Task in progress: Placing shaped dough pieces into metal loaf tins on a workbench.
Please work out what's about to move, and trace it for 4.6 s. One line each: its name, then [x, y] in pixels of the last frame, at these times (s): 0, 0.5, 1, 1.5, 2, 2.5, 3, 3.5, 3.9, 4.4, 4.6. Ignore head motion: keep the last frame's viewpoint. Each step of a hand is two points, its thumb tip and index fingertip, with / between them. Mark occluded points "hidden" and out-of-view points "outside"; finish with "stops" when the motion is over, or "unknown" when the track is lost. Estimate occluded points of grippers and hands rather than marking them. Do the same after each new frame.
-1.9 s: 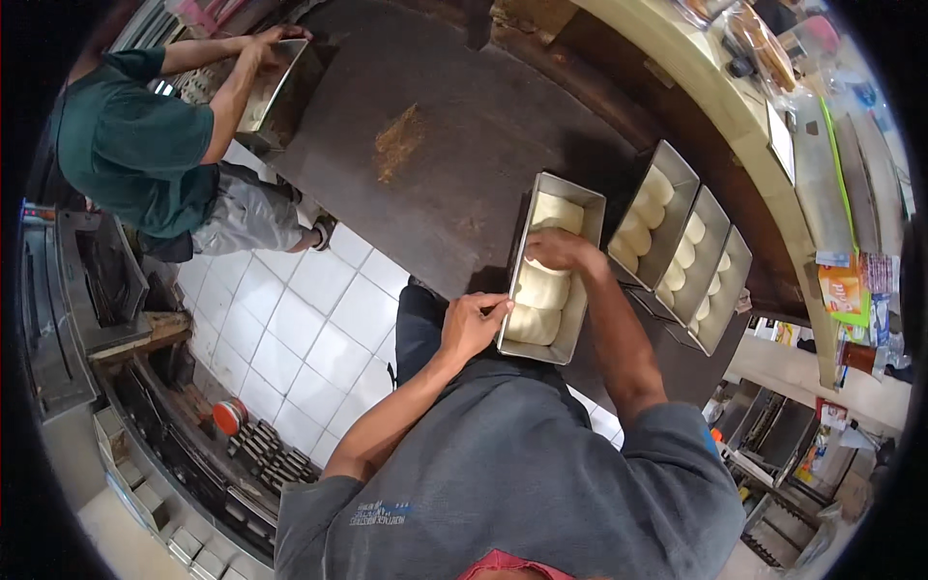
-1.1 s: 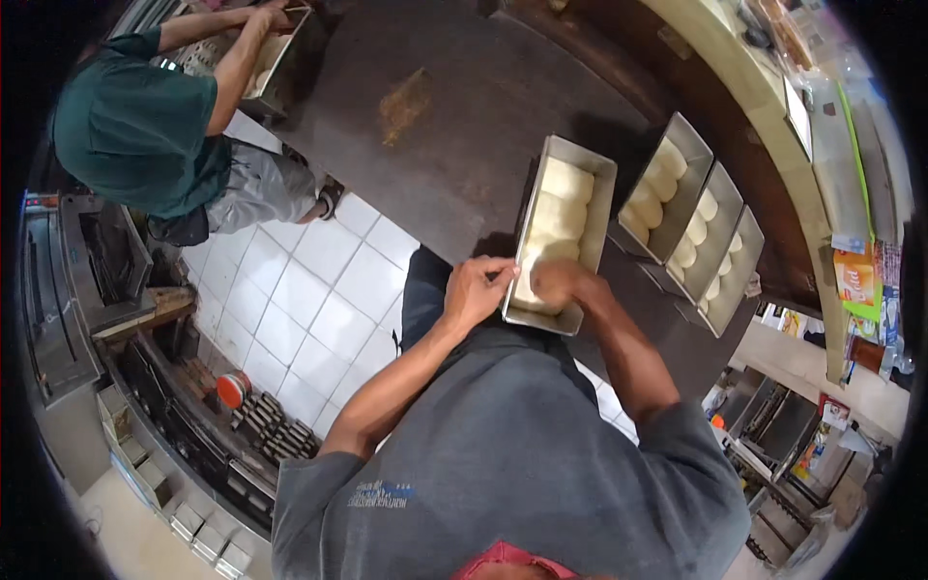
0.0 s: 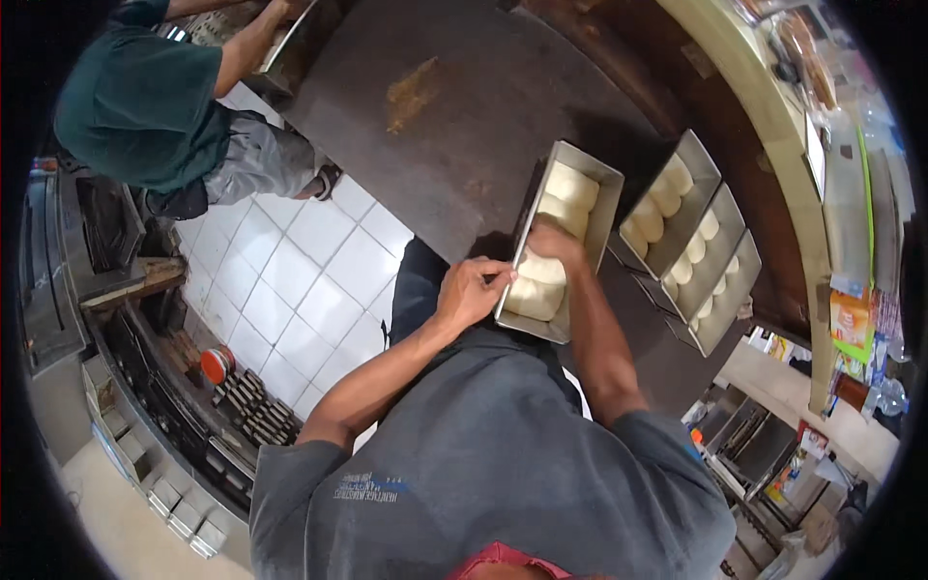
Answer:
metal loaf tin with dough: [558, 241] [560, 249] [558, 246] [560, 250] [556, 251] [554, 248] [551, 242] [547, 249] [507, 221] [508, 210] [505, 208]
left hand: [511, 287]/[509, 278] [508, 281]/[507, 273] [507, 273]/[506, 268] [507, 294]/[507, 289] [505, 288]/[505, 280] [507, 291]/[508, 285] [510, 287]/[511, 277] [494, 263]/[502, 244] [484, 167]/[499, 160] [453, 212]/[449, 192] [463, 237]/[460, 218]
right hand: [535, 244]/[531, 252] [540, 196]/[534, 200] [569, 254]/[569, 256] [543, 307]/[546, 304] [522, 294]/[525, 296] [529, 241]/[528, 244] [557, 196]/[550, 194] [573, 189]/[573, 194] [535, 274]/[533, 272] [500, 227]/[497, 232] [478, 235]/[480, 239]

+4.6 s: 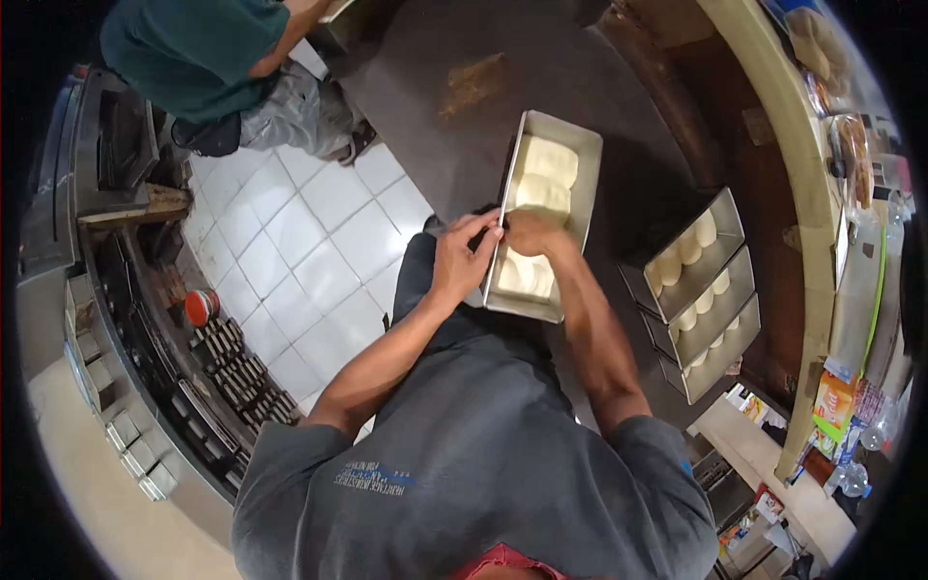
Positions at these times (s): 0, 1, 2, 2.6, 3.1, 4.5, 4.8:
right hand: [509, 236]/[509, 240] [518, 188]/[519, 191] [574, 189]/[573, 188] [530, 256]/[534, 256] [508, 293]/[514, 298] [722, 149]/[729, 136] [818, 208]/[834, 194]

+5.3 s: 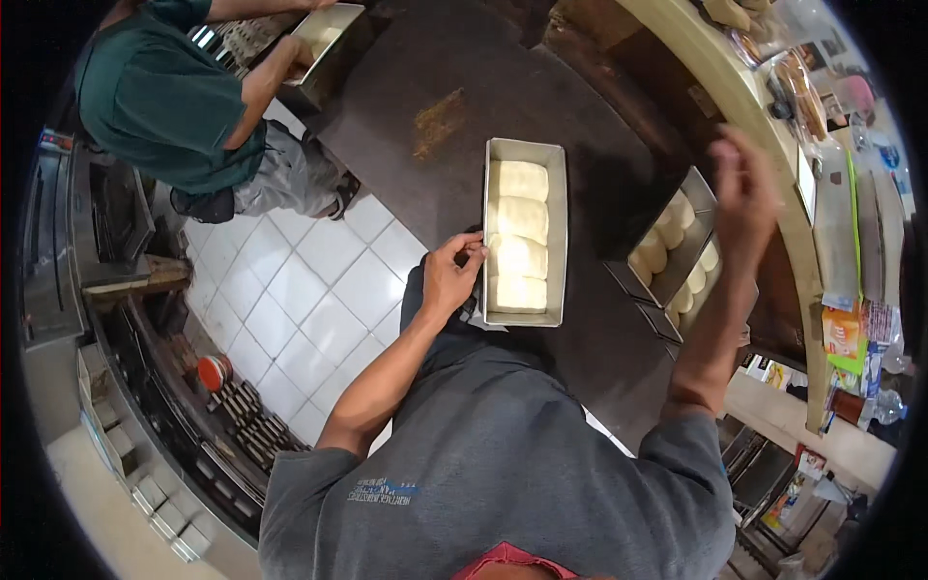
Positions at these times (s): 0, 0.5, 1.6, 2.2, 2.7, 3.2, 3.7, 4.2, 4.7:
right hand: [720, 152]/[722, 132] [539, 248]/[534, 245] [526, 247]/[525, 244] [525, 251]/[521, 247] [520, 263]/[518, 263] [751, 154]/[753, 147] [798, 156]/[804, 154] [587, 248]/[576, 248] [484, 263]/[483, 265]

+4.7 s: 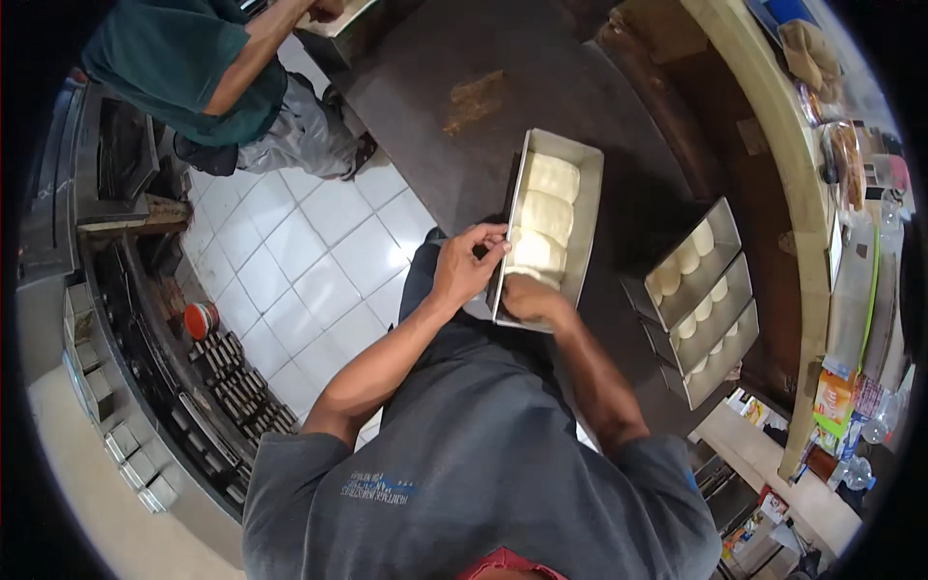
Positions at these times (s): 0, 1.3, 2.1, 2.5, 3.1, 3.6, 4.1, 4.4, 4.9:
metal loaf tin with dough: [548, 229] [539, 225] [575, 237] stops
left hand: [503, 249]/[504, 233] [497, 209]/[509, 195] [526, 235]/[529, 214] [528, 259]/[532, 241] [529, 256]/[532, 240] [532, 255]/[534, 238] [532, 258]/[534, 240] [536, 264]/[537, 244] [528, 258]/[527, 241]
right hand: [495, 260]/[492, 261] [588, 203]/[585, 205] [537, 252]/[533, 255] [548, 212]/[545, 214] [554, 209]/[553, 213] [543, 255]/[546, 258] [548, 320]/[551, 321] [523, 307]/[525, 309] [571, 267]/[565, 271]

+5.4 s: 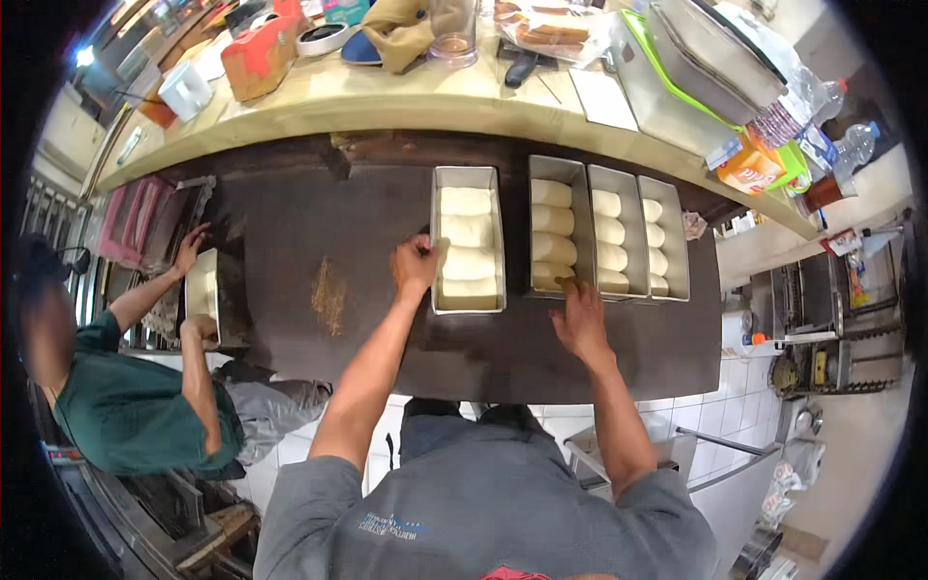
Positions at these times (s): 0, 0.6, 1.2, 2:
metal loaf tin with dough: [467, 239] [478, 217] stops
metal loaf tin with dough: [561, 228] [556, 279] [554, 305] [551, 299]
left hand: [435, 251]/[429, 250] [482, 333]/[475, 315] [526, 357]/[522, 346] [522, 352]/[518, 341]
right hand: [558, 310]/[563, 284] [549, 355]/[548, 348] [556, 348]/[554, 353] [558, 314]/[549, 312]

